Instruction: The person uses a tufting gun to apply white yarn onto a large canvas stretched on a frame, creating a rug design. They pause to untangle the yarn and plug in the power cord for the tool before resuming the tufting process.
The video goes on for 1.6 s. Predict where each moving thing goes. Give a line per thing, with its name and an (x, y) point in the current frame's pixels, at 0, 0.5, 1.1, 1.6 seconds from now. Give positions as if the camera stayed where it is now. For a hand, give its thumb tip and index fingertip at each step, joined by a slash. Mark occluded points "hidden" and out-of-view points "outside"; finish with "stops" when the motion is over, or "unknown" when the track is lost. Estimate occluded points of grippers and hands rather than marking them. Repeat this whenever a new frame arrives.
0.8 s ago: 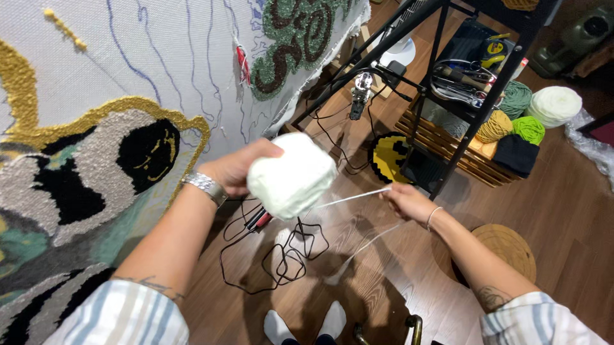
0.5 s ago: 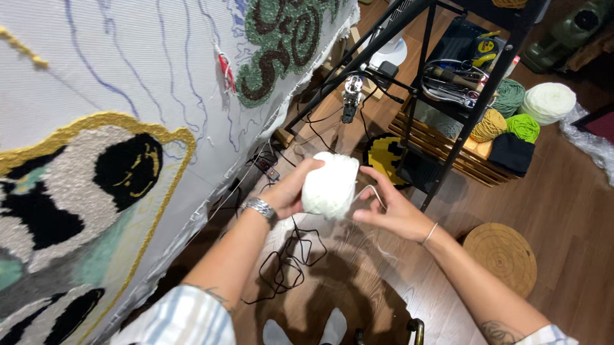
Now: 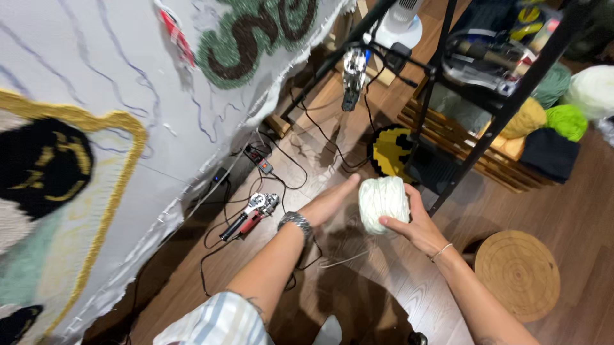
white yarn ball: (383, 204) (367, 219) (330, 221) (330, 221)
left hand: (354, 178)/(354, 182) (278, 205)/(277, 204) (252, 230)/(243, 221) (311, 233)/(310, 225)
right hand: (381, 219)/(401, 182) (366, 229)/(386, 212) (344, 238)/(362, 227) (369, 249)/(373, 252)

